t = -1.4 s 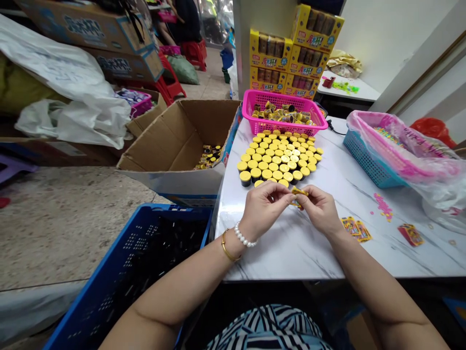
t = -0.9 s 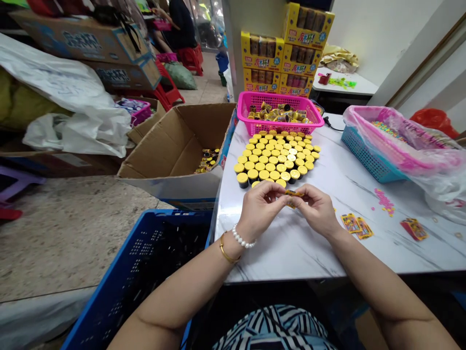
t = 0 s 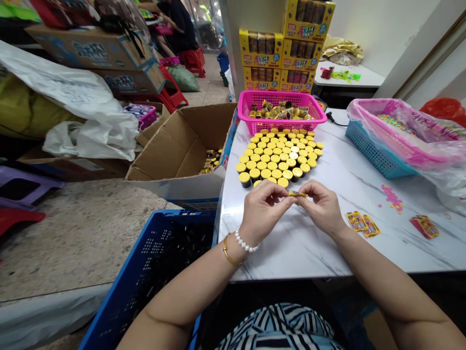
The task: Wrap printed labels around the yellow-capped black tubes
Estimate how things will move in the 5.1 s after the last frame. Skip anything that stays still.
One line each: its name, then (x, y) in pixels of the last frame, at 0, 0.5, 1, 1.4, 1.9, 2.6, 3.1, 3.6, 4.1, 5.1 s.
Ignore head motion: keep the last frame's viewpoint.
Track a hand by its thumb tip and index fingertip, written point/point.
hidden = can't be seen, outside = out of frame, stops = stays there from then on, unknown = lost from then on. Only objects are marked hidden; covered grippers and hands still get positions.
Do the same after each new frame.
yellow printed label sleeve: (296, 194) (297, 193) (270, 227) (267, 230) (260, 230) (265, 205) (272, 199) (267, 198) (269, 199) (271, 202)
yellow-capped black tube: (282, 183) (282, 183) (282, 183) (282, 183) (282, 183) (281, 184) (280, 196) (281, 207) (285, 195) (285, 199)
left hand: (296, 197)/(289, 198) (292, 195)/(293, 193) (267, 232)/(263, 232) (269, 235)/(263, 234) (259, 230)/(257, 228) (260, 206)/(260, 206) (270, 198)/(267, 200) (265, 196)/(262, 198) (264, 200)/(261, 202) (267, 201)/(267, 204)
right hand: (293, 197)/(299, 197) (292, 193)/(295, 195) (275, 234)/(275, 224) (271, 235)/(275, 237) (278, 195)/(281, 185) (286, 190)/(281, 179) (285, 194)/(279, 186) (276, 214)/(277, 206) (286, 195)/(283, 188) (285, 206)/(282, 195)

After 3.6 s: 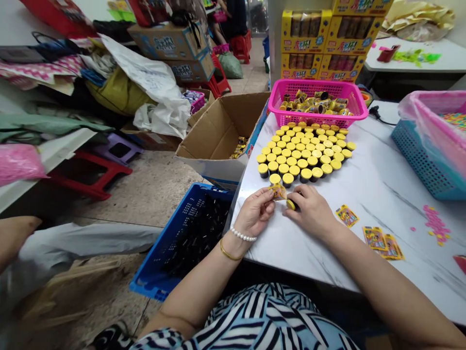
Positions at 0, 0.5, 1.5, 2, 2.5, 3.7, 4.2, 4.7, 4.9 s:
yellow printed label sleeve: (278, 193) (279, 193) (280, 196) (273, 201) (276, 200) (274, 205) (269, 211) hidden hidden
yellow-capped black tube: (293, 203) (297, 193) (296, 197) (282, 202) (283, 201) (281, 209) (274, 213) hidden hidden
left hand: (276, 190)/(274, 191) (273, 193)/(272, 194) (276, 195)/(277, 198) (280, 203)/(280, 196) (280, 204)/(280, 193) (277, 200)/(278, 205) (271, 197)/(274, 210) (270, 204)/(278, 202) (276, 209)/(280, 211)
right hand: (285, 208)/(288, 201) (297, 193)/(296, 185) (293, 204)/(292, 192) (288, 207)/(283, 195) (290, 207)/(288, 200) (282, 213)/(280, 201) (275, 216)/(275, 211) (314, 111)/(321, 97) (338, 181)/(342, 183)

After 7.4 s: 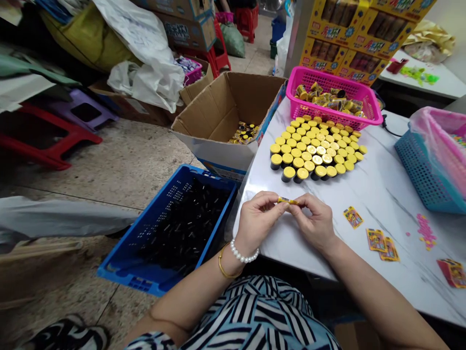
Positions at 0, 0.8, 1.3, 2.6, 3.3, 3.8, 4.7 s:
yellow printed label sleeve: (285, 201) (280, 190) (293, 194) (291, 192) (280, 190) (278, 188) (299, 208)
yellow-capped black tube: (301, 175) (297, 181) (300, 185) (306, 195) (301, 196) (315, 197) (316, 194)
left hand: (288, 204)/(285, 202) (280, 188)/(275, 190) (294, 191)/(287, 191) (290, 189)/(286, 188) (293, 195)/(289, 189) (293, 192)/(289, 186) (285, 205)/(287, 206)
right hand: (291, 205)/(292, 208) (296, 187)/(297, 187) (297, 185)/(299, 176) (300, 200)/(305, 189) (305, 205)/(303, 187) (313, 196)/(313, 188) (307, 207)/(306, 217)

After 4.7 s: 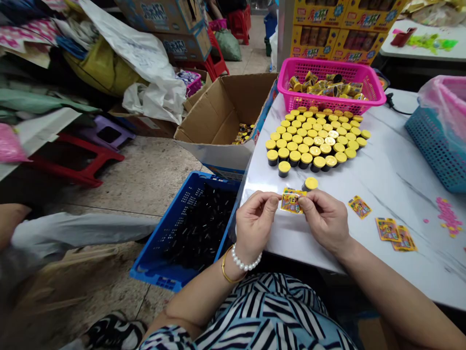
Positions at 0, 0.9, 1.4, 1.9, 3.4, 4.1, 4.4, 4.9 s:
yellow printed label sleeve: (293, 201) (282, 201) (279, 193) (280, 195) (285, 192) (287, 189) (297, 183) (297, 183)
yellow-capped black tube: (310, 185) (311, 184) (296, 192) (293, 196) (293, 195) (296, 192) (304, 183) (302, 183)
left hand: (278, 199)/(282, 200) (281, 198)/(281, 199) (278, 191)/(275, 194) (278, 192)/(276, 193) (296, 204)/(295, 184) (296, 197)/(294, 186) (301, 177)/(299, 169) (299, 182)/(297, 175)
right hand: (301, 199)/(302, 210) (308, 188)/(308, 177) (301, 198)/(302, 183) (298, 204)/(298, 190) (299, 202)/(296, 191) (296, 200)/(298, 191) (303, 193)/(309, 178) (300, 192)/(304, 180)

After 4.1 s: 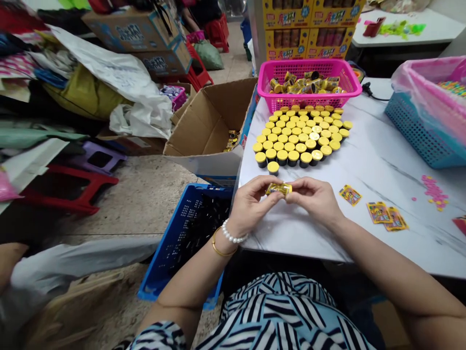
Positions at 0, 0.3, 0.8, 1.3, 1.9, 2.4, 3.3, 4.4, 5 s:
yellow printed label sleeve: (277, 190) (286, 182) (286, 182) (283, 187) (282, 185) (283, 188) (287, 191) (299, 118) (299, 118)
yellow-capped black tube: (284, 191) (291, 182) (290, 182) (287, 187) (287, 185) (287, 188) (289, 192) (299, 118) (299, 118)
yellow printed label sleeve: (350, 194) (350, 194) (350, 194) (350, 194) (350, 194) (350, 194) (350, 194) (350, 194) (293, 202)
left hand: (284, 196)/(281, 185) (286, 177)/(285, 169) (285, 181)/(284, 174) (287, 191)/(286, 181) (284, 187)/(284, 177) (282, 182)/(286, 184) (279, 179)/(284, 197) (295, 198)/(295, 198) (287, 206)/(286, 209)
right hand: (284, 198)/(287, 190) (290, 191)/(294, 176) (288, 190)/(291, 179) (288, 187)/(289, 186) (286, 190)/(286, 181) (285, 191)/(287, 184) (289, 195)/(288, 183) (339, 168)/(343, 166) (289, 209)/(294, 191)

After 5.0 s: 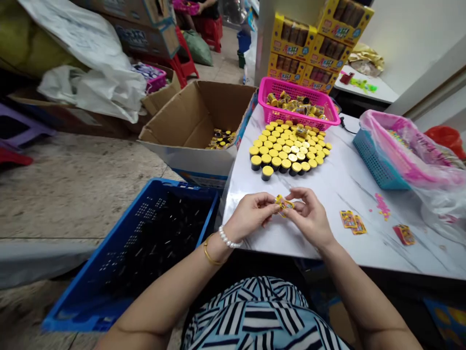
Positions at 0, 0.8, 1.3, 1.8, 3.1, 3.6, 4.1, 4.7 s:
yellow printed label sleeve: (284, 203) (274, 208) (258, 208) (258, 192) (263, 188) (262, 186) (261, 187) (261, 194)
yellow-capped black tube: (267, 173) (267, 173) (266, 174) (273, 186) (271, 188) (269, 187) (268, 188) (268, 194)
left hand: (284, 204)/(281, 208) (272, 212)/(271, 208) (257, 204)/(257, 205) (253, 190)/(255, 191) (270, 191)/(270, 179) (267, 188)/(266, 178) (267, 191)/(263, 180) (268, 198)/(266, 187)
right hand: (285, 207)/(289, 192) (274, 213)/(275, 218) (262, 177)/(264, 169) (272, 192)/(271, 178) (276, 194)/(273, 181) (270, 195)/(271, 181) (272, 193)/(274, 183) (269, 196)/(271, 191)

